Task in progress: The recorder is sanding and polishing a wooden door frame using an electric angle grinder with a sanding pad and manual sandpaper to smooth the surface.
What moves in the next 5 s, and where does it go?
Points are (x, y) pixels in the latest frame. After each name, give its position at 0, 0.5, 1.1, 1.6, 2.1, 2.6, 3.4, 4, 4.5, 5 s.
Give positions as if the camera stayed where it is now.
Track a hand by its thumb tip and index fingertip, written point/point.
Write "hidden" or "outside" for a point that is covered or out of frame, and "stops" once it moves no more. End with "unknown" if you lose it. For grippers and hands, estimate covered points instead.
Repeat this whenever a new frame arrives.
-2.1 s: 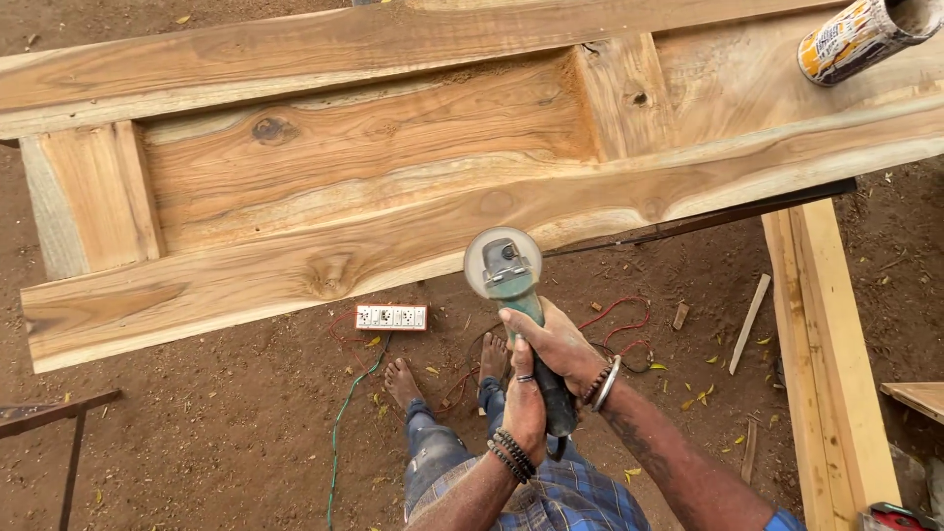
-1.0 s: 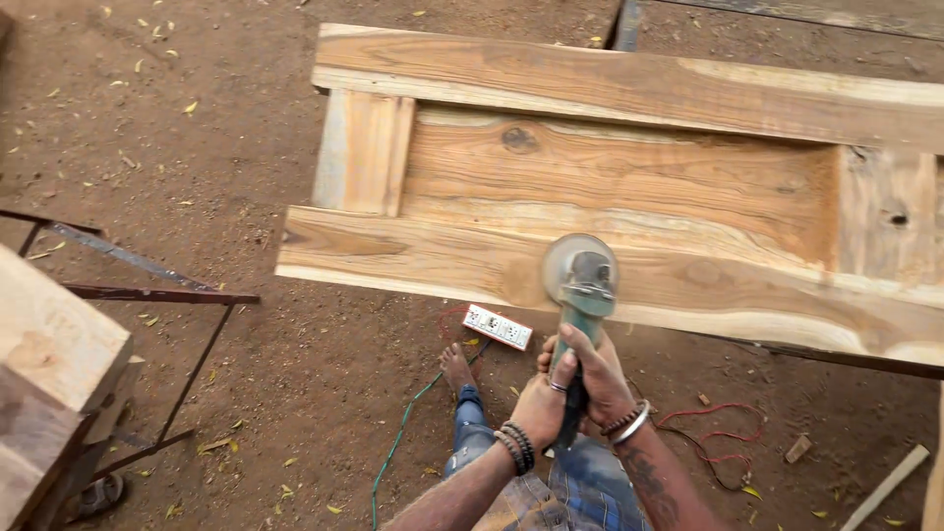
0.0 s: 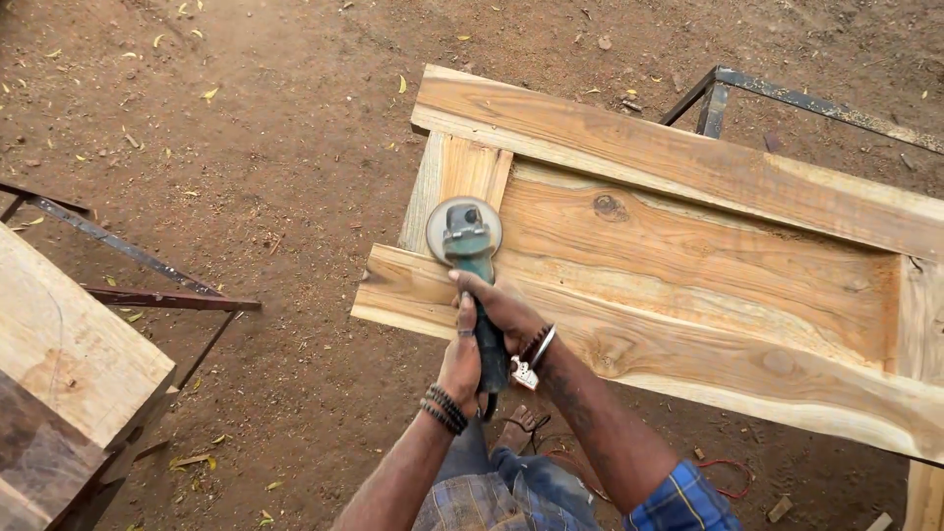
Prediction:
teal angle grinder with sanding disc: (475, 280) (480, 205) (523, 211) (710, 399) outside outside (447, 247) (517, 242) (441, 208) (553, 234)
left hand: (461, 304)/(504, 340) (469, 227)/(506, 271) (510, 231)/(534, 283) (597, 493)/(629, 428) outside outside (439, 288)/(473, 320) (502, 269)/(528, 314) (444, 246)/(468, 290) (541, 262)/(561, 309)
right hand: (456, 278)/(460, 300) (460, 199)/(466, 211) (505, 206)/(509, 221) (706, 409)/(692, 379) outside outside/(616, 525) (424, 249)/(437, 246) (495, 244)/(504, 250) (430, 194)/(436, 207) (544, 220)/(545, 234)

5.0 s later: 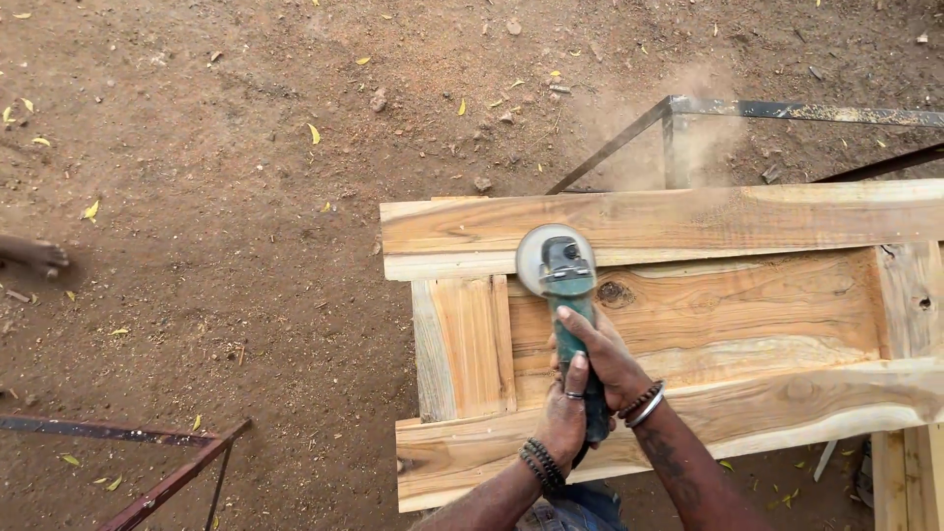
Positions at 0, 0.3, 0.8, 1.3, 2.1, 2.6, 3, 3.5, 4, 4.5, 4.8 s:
teal angle grinder with sanding disc: (572, 316) (651, 315) (445, 299) (534, 276) (677, 291) (415, 315) (517, 358) (516, 382) (517, 421) (501, 449) (474, 303)
left hand: (573, 356)/(600, 387) (647, 349)/(657, 390) (461, 342)/(493, 364) (532, 320)/(568, 350) (675, 316)/(657, 360) (417, 367)/(455, 389) (516, 403)/(544, 429) (521, 428)/(540, 432) (529, 472)/(552, 470) (514, 503)/(539, 489) (481, 346)/(514, 365)
right hand: (565, 313)/(562, 314) (651, 306)/(636, 318) (435, 299)/(437, 296) (520, 275)/(521, 274) (685, 280)/(659, 283) (407, 321)/(410, 318) (511, 359)/(507, 355) (514, 387)/(506, 382) (516, 437)/(507, 425) (496, 471)/(491, 450) (461, 319)/(464, 304)

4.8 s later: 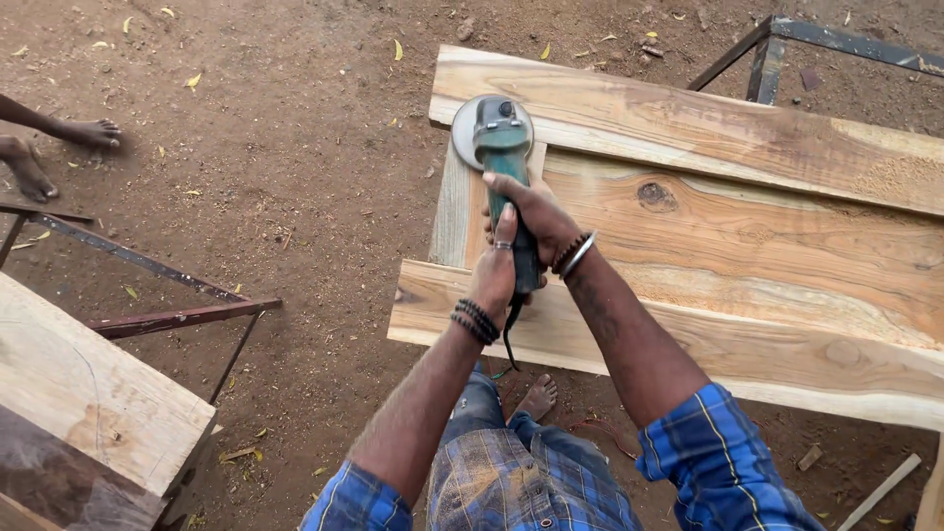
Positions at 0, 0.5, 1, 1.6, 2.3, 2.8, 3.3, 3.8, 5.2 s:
teal angle grinder with sanding disc: (506, 176) (467, 251) (502, 357) (756, 393) (468, 362) (500, 389) (759, 413) (897, 451) (707, 239)
left hand: (504, 216)/(534, 255) (473, 291)/(507, 325) (509, 406)/(547, 416) (746, 426)/(740, 470) (471, 412)/(495, 427) (497, 438)/(533, 451) (747, 452)/(748, 483) (895, 485)/(850, 498) (709, 283)/(703, 319)
right hand: (489, 185)/(496, 185) (456, 258)/(459, 267) (485, 379)/(491, 357) (736, 392)/(723, 388) (454, 391)/(460, 364) (481, 414)/(490, 392) (755, 425)/(739, 410) (910, 458)/(879, 441) (717, 245)/(687, 241)

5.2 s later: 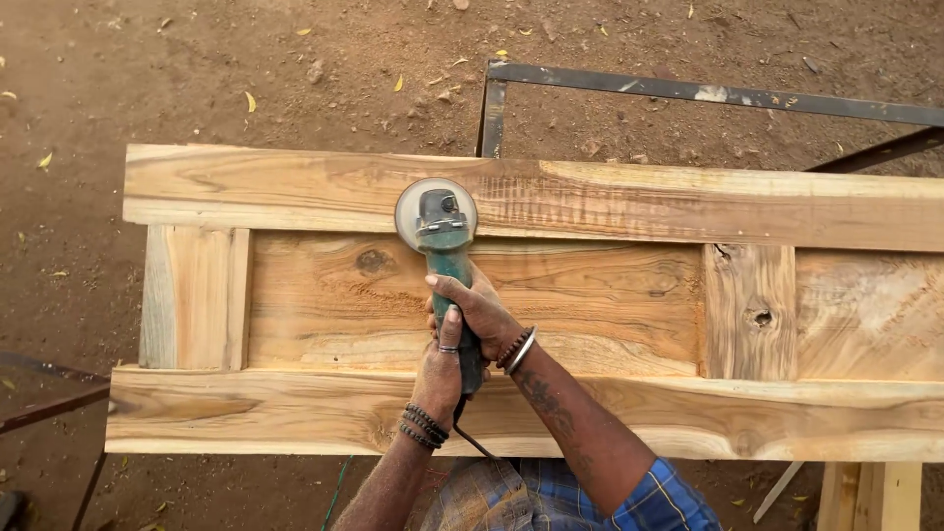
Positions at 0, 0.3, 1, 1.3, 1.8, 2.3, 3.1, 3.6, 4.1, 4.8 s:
teal angle grinder with sanding disc: (448, 268) (348, 267) (420, 221) (528, 224) (638, 248) (762, 258) (431, 270) (426, 271) (552, 281) (732, 297)
left hand: (450, 314)/(478, 345) (355, 305)/(404, 328) (425, 259)/(477, 277) (533, 258)/(574, 285) (648, 279)/(678, 307) (767, 291)/(774, 321) (439, 311)/(479, 331) (429, 313)/(483, 326) (556, 320)/(598, 343) (738, 334)/(748, 378)
right hand: (431, 279)/(437, 272) (326, 280)/(342, 273) (399, 223)/(418, 219) (513, 222)/(518, 223) (630, 248)/(624, 248) (762, 256)/(743, 253) (429, 277)/(426, 266) (408, 285)/(421, 270) (541, 286)/(539, 279) (728, 300)/(714, 297)

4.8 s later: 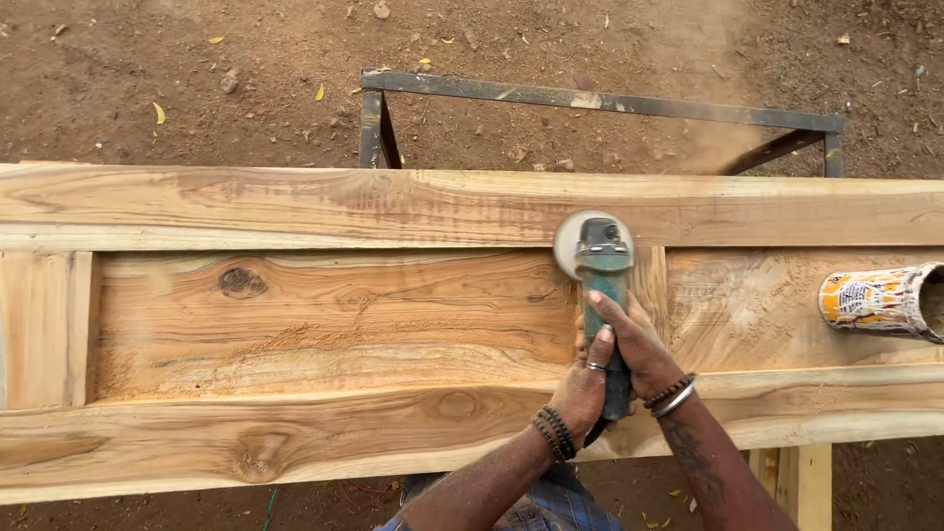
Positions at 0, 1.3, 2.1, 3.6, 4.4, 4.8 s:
teal angle grinder with sanding disc: (603, 295) (327, 260) (733, 283) (584, 318) (603, 482) outside
left hand: (604, 330)/(623, 374) (322, 297)/(385, 318) (729, 309)/(717, 346) (573, 348)/(580, 388) (594, 519)/outside outside
right hand: (595, 297)/(593, 295) (305, 266)/(331, 260) (735, 282)/(715, 276) (571, 321)/(565, 313) (597, 499)/(593, 484) outside

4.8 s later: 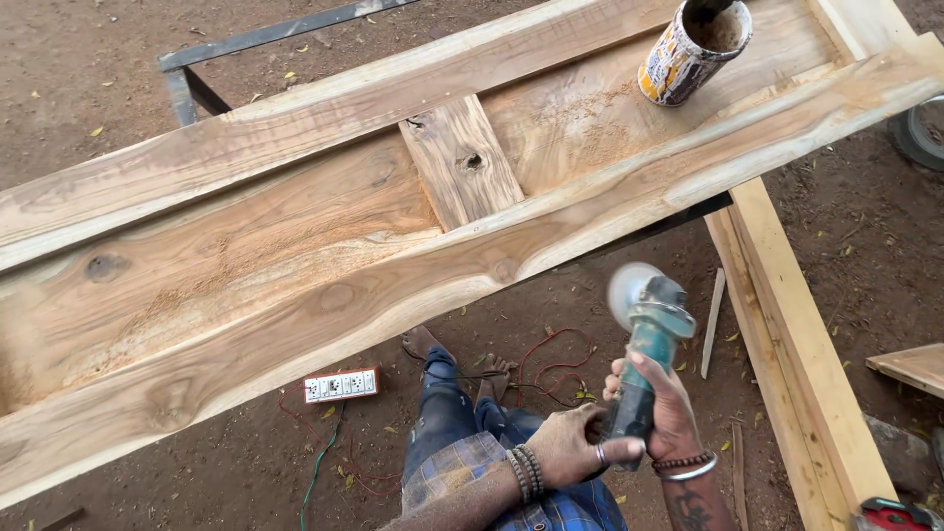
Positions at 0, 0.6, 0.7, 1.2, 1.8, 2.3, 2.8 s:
teal angle grinder with sanding disc: (649, 351) (551, 317) (530, 304) (475, 211) (467, 243) (522, 342) (579, 331)
left hand: (634, 446)/(607, 426) (533, 449)/(514, 386) (513, 434)/(493, 374) (470, 323)/(453, 279) (466, 285)/(495, 322) (519, 392)/(534, 427) (565, 393)/(553, 431)
right hand: (633, 357)/(626, 349) (541, 323)/(537, 317) (521, 313)/(520, 310) (462, 217)/(467, 224) (446, 254)/(457, 256) (497, 351)/(507, 347) (587, 345)/(558, 329)

